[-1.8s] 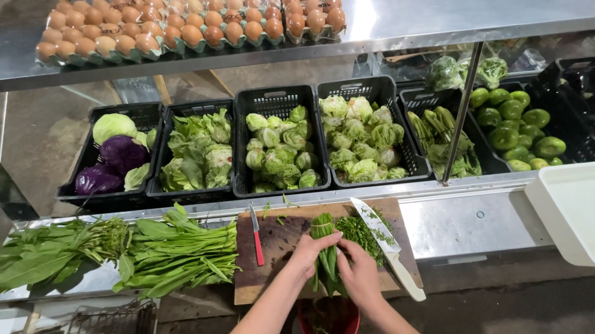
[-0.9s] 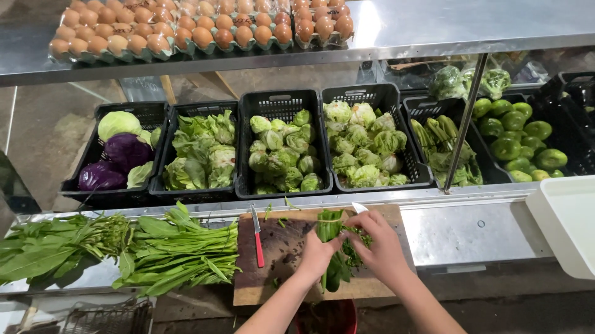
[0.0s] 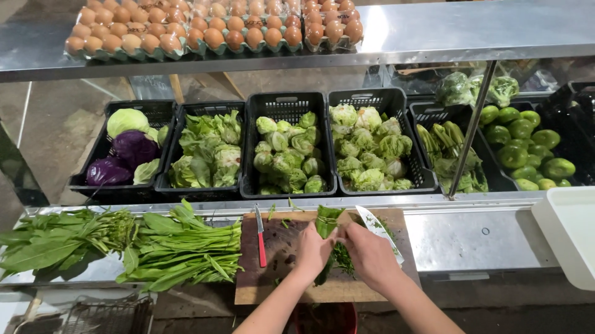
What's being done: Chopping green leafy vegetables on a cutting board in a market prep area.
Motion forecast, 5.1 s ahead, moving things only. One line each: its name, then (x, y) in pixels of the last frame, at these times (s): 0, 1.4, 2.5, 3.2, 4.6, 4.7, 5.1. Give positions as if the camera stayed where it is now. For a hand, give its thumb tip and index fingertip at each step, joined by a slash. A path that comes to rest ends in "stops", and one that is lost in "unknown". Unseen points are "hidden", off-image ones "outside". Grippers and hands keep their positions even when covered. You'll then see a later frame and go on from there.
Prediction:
bundle of green leaves: (326, 241) (334, 241) (342, 251) (344, 249) (315, 261) (315, 260) (304, 251)
left hand: (334, 234)/(328, 232) (340, 240)/(332, 234) (348, 257)/(342, 254) (346, 266)/(338, 231) (314, 253)/(314, 254) (309, 254)/(308, 250) (305, 267)/(296, 237)
right hand: (346, 241)/(346, 234) (342, 231)/(350, 224) (370, 242)/(362, 243) (350, 261)/(346, 251) (316, 248)/(317, 240) (315, 251)/(319, 244) (387, 265)/(403, 249)

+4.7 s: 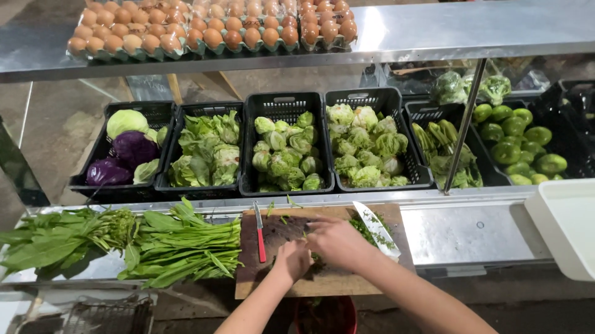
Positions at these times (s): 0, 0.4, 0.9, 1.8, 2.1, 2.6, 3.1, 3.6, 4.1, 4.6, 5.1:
bundle of green leaves: (314, 258) (303, 249) (300, 256) (299, 262) (298, 259) stops
large white-handled knife: (390, 248) (390, 248) (393, 254) (340, 262) (342, 261) (343, 261) (340, 261) (338, 262) (346, 261) (338, 263) (335, 263)
left hand: (307, 253)/(307, 248) (304, 266)/(295, 236) (329, 267)/(322, 243) (322, 263)/(322, 262) (324, 259)/(322, 257) (326, 257)/(322, 257) (323, 256)/(321, 259) (325, 259)/(322, 259) (324, 258)/(322, 251) (322, 257)/(321, 254) (321, 257)/(317, 257)
right hand: (313, 248)/(317, 241) (385, 263)/(400, 246) (393, 268)/(404, 261) (346, 290)/(350, 279) (349, 289)/(352, 281) (352, 292)/(352, 283) (349, 287)/(346, 275) (346, 285)/(345, 274) (351, 282)/(355, 277) (344, 287)/(347, 283) (345, 285)/(343, 271)

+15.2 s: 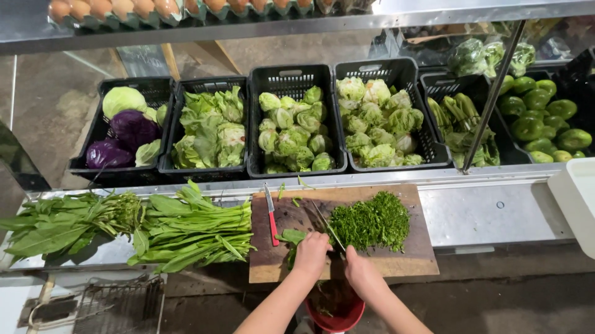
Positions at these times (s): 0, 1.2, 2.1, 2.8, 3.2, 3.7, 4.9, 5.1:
bundle of green leaves: (300, 243) (298, 241) (297, 241) (296, 243) (298, 242) (303, 239) (329, 246) (330, 250)
large white-handled knife: (342, 248) (339, 243) (343, 246) (339, 248) (340, 245) (355, 250) (410, 239) (410, 239)
left hand: (328, 244)/(325, 244) (323, 243)/(323, 244) (322, 242)/(323, 241) (322, 243)/(323, 244) (323, 242)/(323, 238) (330, 248)/(321, 230) (332, 230)/(342, 236) (337, 233)/(342, 241)
right hand: (349, 261)/(351, 257) (346, 260)/(349, 255) (348, 263)/(354, 258) (344, 264)/(347, 256) (346, 265)/(349, 258) (357, 265)/(366, 262) (376, 230)/(376, 224) (353, 232)/(353, 223)

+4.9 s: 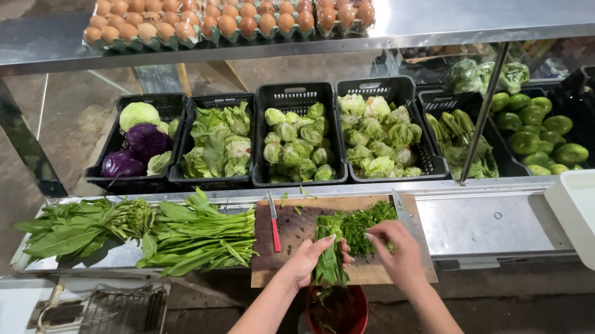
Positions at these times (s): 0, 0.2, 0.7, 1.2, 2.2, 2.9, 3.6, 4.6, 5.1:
bundle of green leaves: (329, 252) (330, 255) (331, 253) (330, 252) (328, 250) (330, 247) (350, 256) (329, 269) (321, 249)
left hand: (332, 237)/(341, 243) (336, 239)/(341, 247) (341, 241)/(344, 246) (340, 240)/(344, 244) (338, 237)/(340, 248) (337, 236)/(337, 247) (355, 275)/(349, 280) (339, 280)/(344, 270) (318, 268)/(324, 246)
right hand: (374, 238)/(374, 232) (351, 237)/(351, 229) (345, 235)/(347, 226) (347, 235)/(350, 227) (346, 231)/(349, 224) (346, 244)/(351, 240) (342, 221)/(338, 227) (311, 267)/(309, 256) (343, 270)/(345, 262)

